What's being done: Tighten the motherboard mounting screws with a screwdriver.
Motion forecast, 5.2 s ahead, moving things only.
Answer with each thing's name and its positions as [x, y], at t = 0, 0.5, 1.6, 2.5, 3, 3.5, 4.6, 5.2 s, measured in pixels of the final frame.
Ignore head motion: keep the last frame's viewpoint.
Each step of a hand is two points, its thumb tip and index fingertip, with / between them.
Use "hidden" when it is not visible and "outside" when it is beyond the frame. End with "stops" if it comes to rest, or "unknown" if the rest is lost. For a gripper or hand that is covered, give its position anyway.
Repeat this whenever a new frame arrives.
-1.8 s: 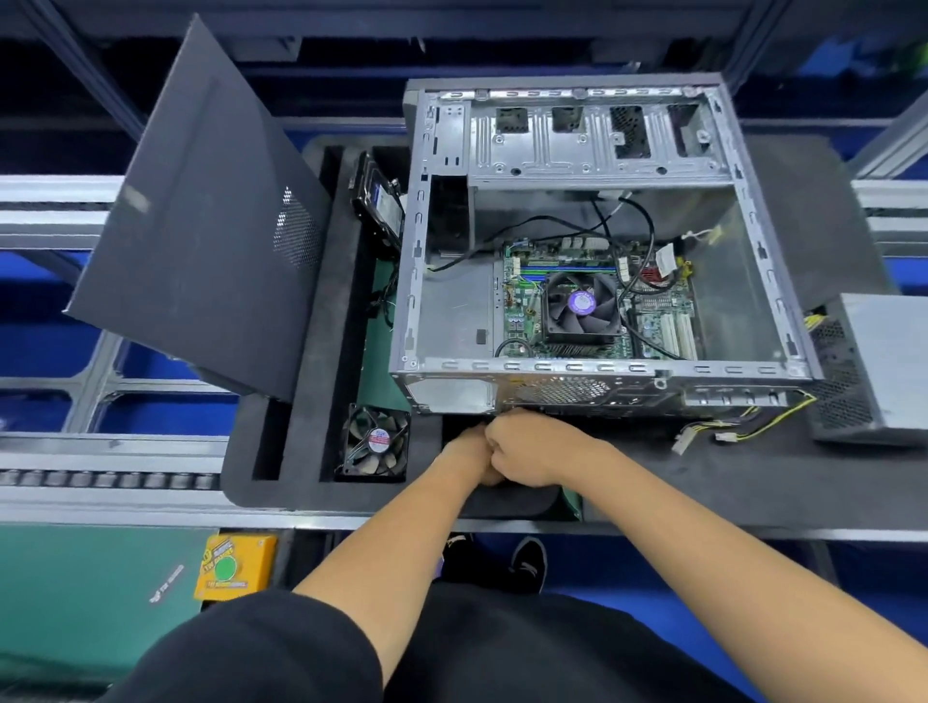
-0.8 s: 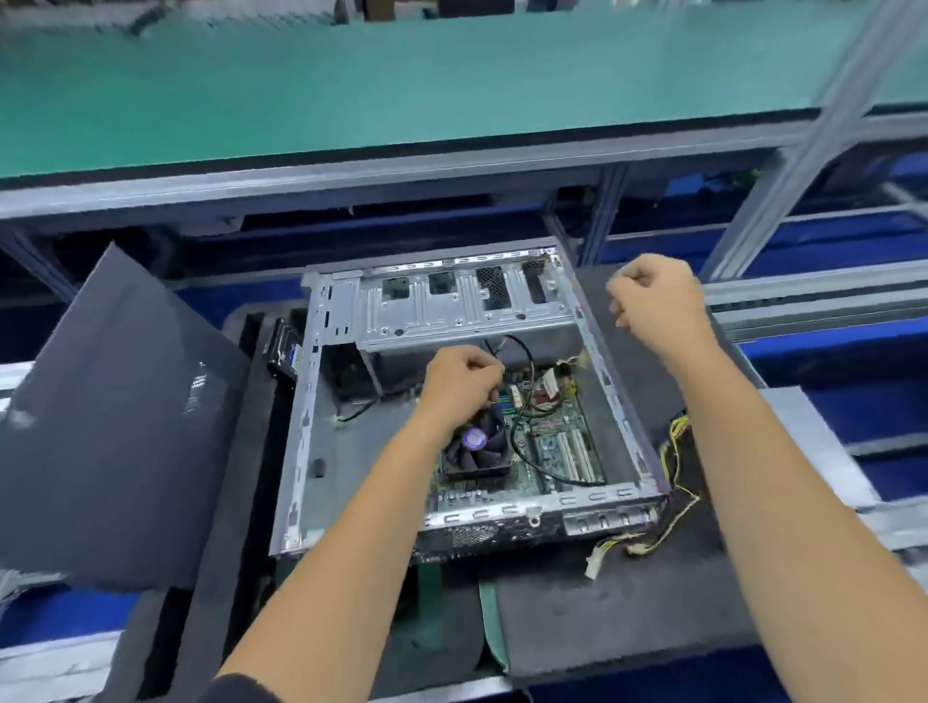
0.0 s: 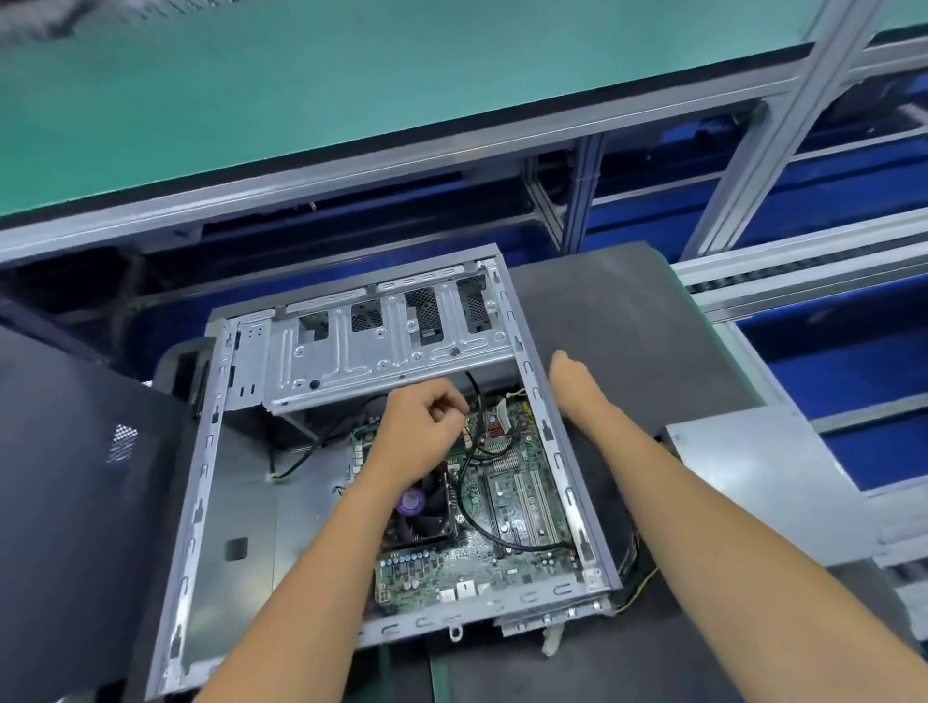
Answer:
long screwdriver with orange and black handle: hidden [539, 339] [404, 66] [293, 135] [273, 153] [215, 183] [78, 73] [115, 109]
left hand: [453, 414]/[470, 415] [447, 414]/[465, 413] [392, 435]/[397, 419] [345, 427]/[348, 428] [348, 424]/[346, 433] [341, 437]/[350, 439] [287, 384]/[282, 356] [289, 379]/[297, 357]
right hand: [541, 377]/[552, 376] [536, 362]/[560, 355] [401, 29]/[392, 71] [269, 125]/[280, 143] [238, 137]/[261, 149] [165, 177]/[197, 170] outside/[33, 43] [52, 75]/[85, 82]

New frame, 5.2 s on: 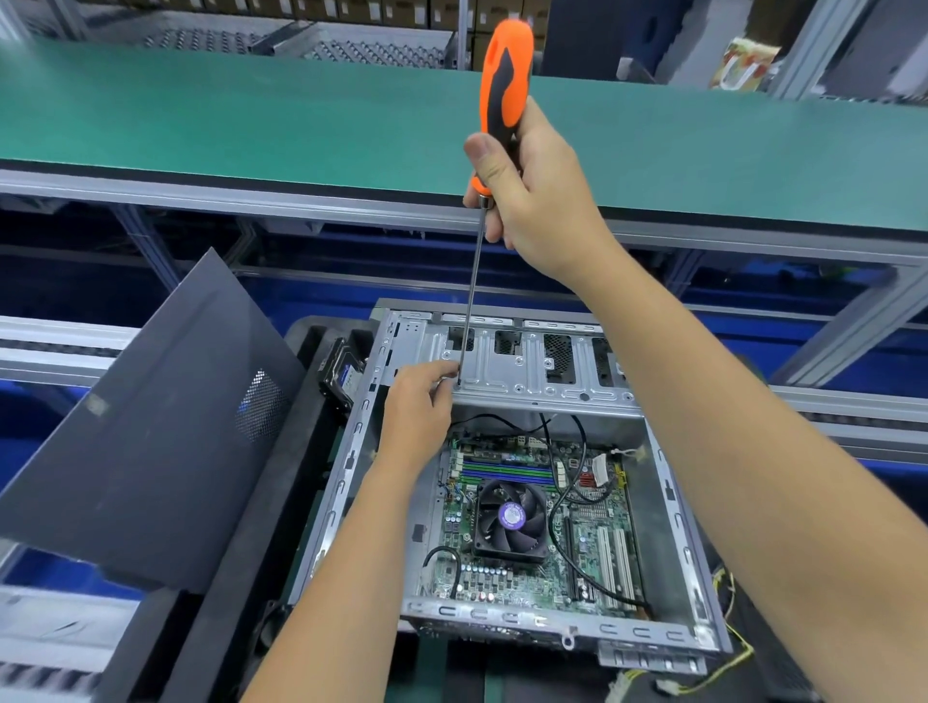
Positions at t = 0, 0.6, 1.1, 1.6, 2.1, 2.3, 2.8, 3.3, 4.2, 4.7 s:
long screwdriver with orange and black handle: [492, 157] [453, 242] [461, 275] [454, 283] [457, 285] [459, 290] [455, 289] [461, 297] stops
left hand: [447, 376]/[455, 360] [437, 372]/[454, 361] [431, 372]/[451, 360] [457, 368]/[458, 363] [447, 369]/[461, 373] [446, 374]/[452, 374] [434, 440]/[440, 428] [445, 438]/[449, 422] [447, 431]/[446, 426] [444, 439]/[445, 419]
right hand: [477, 129]/[477, 135] [435, 235]/[446, 240] [446, 268]/[455, 271] [434, 280]/[446, 277] [429, 266]/[437, 241] [417, 271]/[454, 247] [428, 242]/[444, 247] [427, 253]/[446, 263] [428, 258]/[457, 260] [427, 251]/[473, 250]

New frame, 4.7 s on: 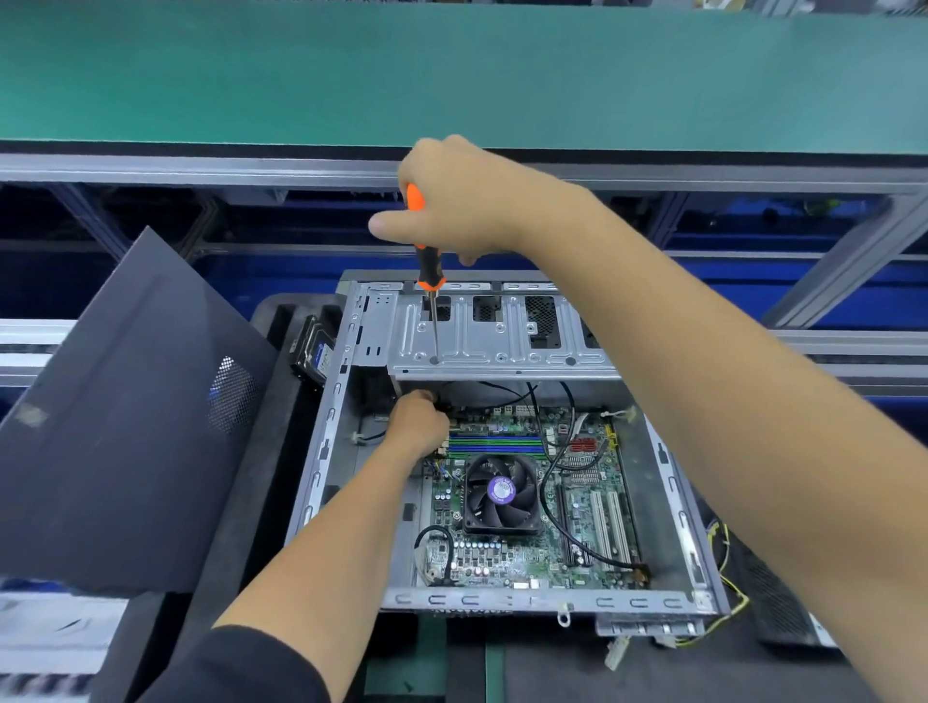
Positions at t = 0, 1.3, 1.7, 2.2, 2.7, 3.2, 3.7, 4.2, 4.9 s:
long screwdriver with orange and black handle: [428, 261] [433, 260] [419, 251] [403, 138] outside [464, 183] [375, 366] [305, 346] [297, 360]
left hand: [428, 414]/[428, 394] [428, 417]/[430, 416] [425, 414]/[428, 411] [439, 398]/[430, 420] [456, 286]/[461, 320] [385, 311]/[413, 357] [265, 395]/[295, 412] [250, 427]/[269, 440] [282, 474]/[297, 487]
right hand: [381, 213]/[434, 208] [409, 221]/[421, 218] [381, 248]/[425, 239] [337, 101]/[411, 121] outside [431, 182]/[462, 210] [369, 372]/[381, 385] [295, 352]/[302, 364] [285, 365]/[297, 371]

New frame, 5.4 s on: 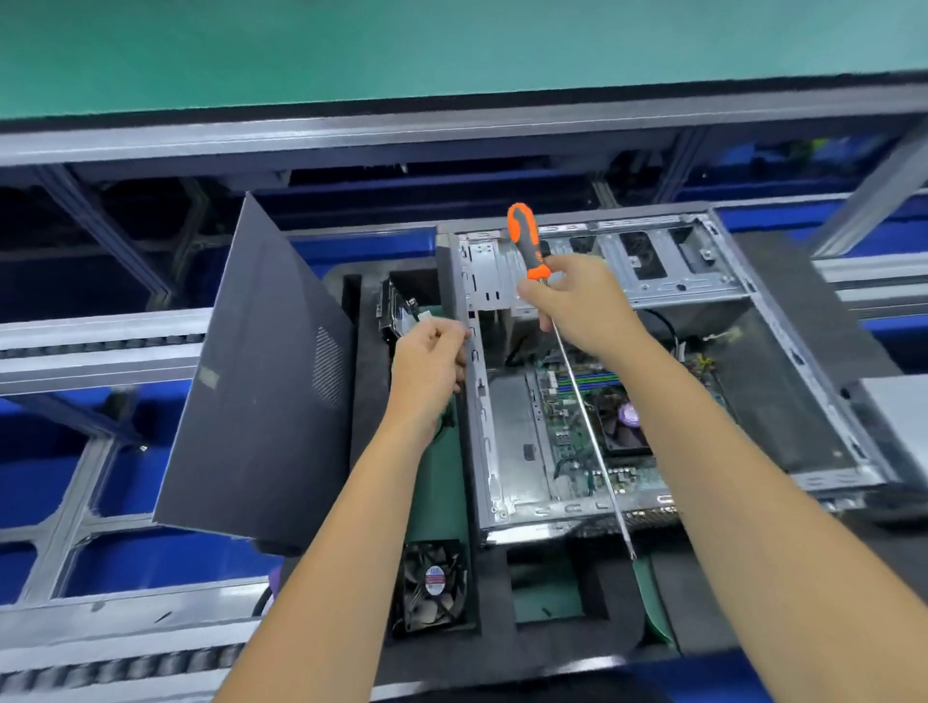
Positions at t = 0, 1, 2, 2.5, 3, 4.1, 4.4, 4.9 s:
long screwdriver with orange and black handle: [539, 274] [308, 377] outside outside outside outside outside outside
left hand: [456, 327]/[469, 338] [308, 395]/[334, 427] outside outside outside outside outside outside
right hand: [521, 277]/[531, 287] [300, 383]/[301, 390] outside outside outside outside outside outside

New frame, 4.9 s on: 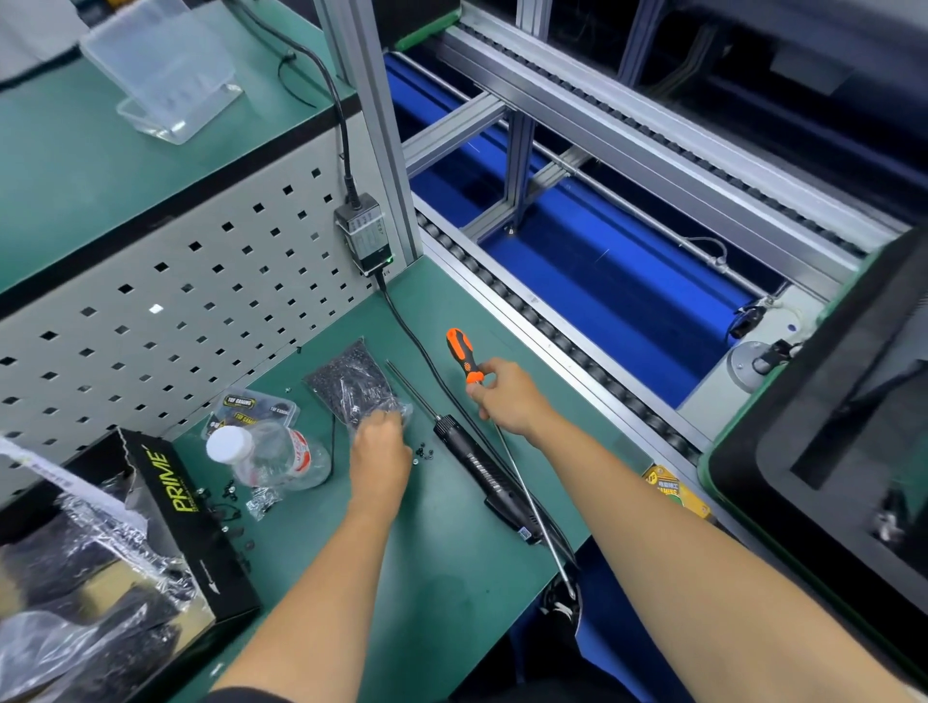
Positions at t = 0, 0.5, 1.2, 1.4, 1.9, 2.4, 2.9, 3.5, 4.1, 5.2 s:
long screwdriver with orange and black handle: [474, 377] [486, 376] [486, 375] [492, 371] [502, 361] [775, 376] outside outside outside outside
left hand: [382, 450]/[394, 438] [366, 454]/[388, 446] [374, 438]/[392, 428] [376, 428]/[388, 420] [458, 372]/[467, 366] [741, 410]/[769, 414] outside outside outside outside
right hand: [472, 379]/[472, 369] [483, 378]/[484, 367] [483, 377]/[484, 366] [488, 373]/[490, 362] [501, 364]/[498, 351] [773, 377]/[762, 379] outside outside outside outside

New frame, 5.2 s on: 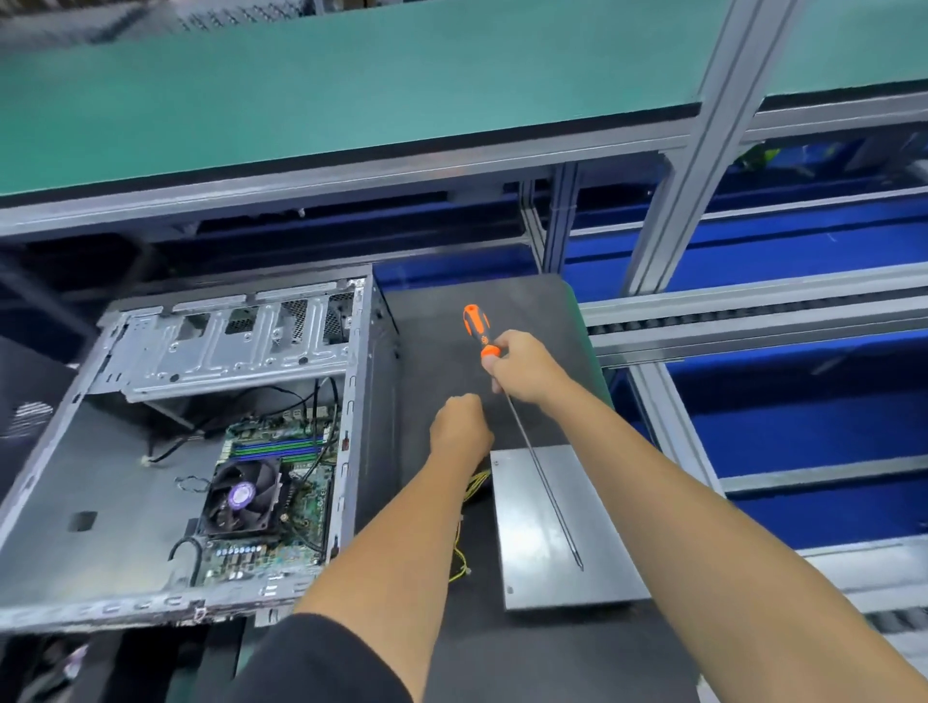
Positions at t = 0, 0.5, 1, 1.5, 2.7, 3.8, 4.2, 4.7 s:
long screwdriver with orange and black handle: [490, 352] [486, 349] [483, 356] [479, 326] [161, 186] [50, 237] [69, 242] [54, 268]
left hand: [473, 427]/[476, 421] [471, 415]/[465, 411] [477, 424]/[470, 419] [486, 392]/[481, 388] [170, 434]/[177, 434] [172, 446]/[176, 447] [165, 446]/[177, 447] [176, 450]/[185, 454]
right hand: [491, 353]/[488, 358] [486, 350]/[484, 355] [480, 356]/[478, 356] [476, 323]/[474, 325] [150, 180]/[163, 196] [35, 239]/[42, 233] [55, 243]/[65, 240] [39, 274]/[50, 267]

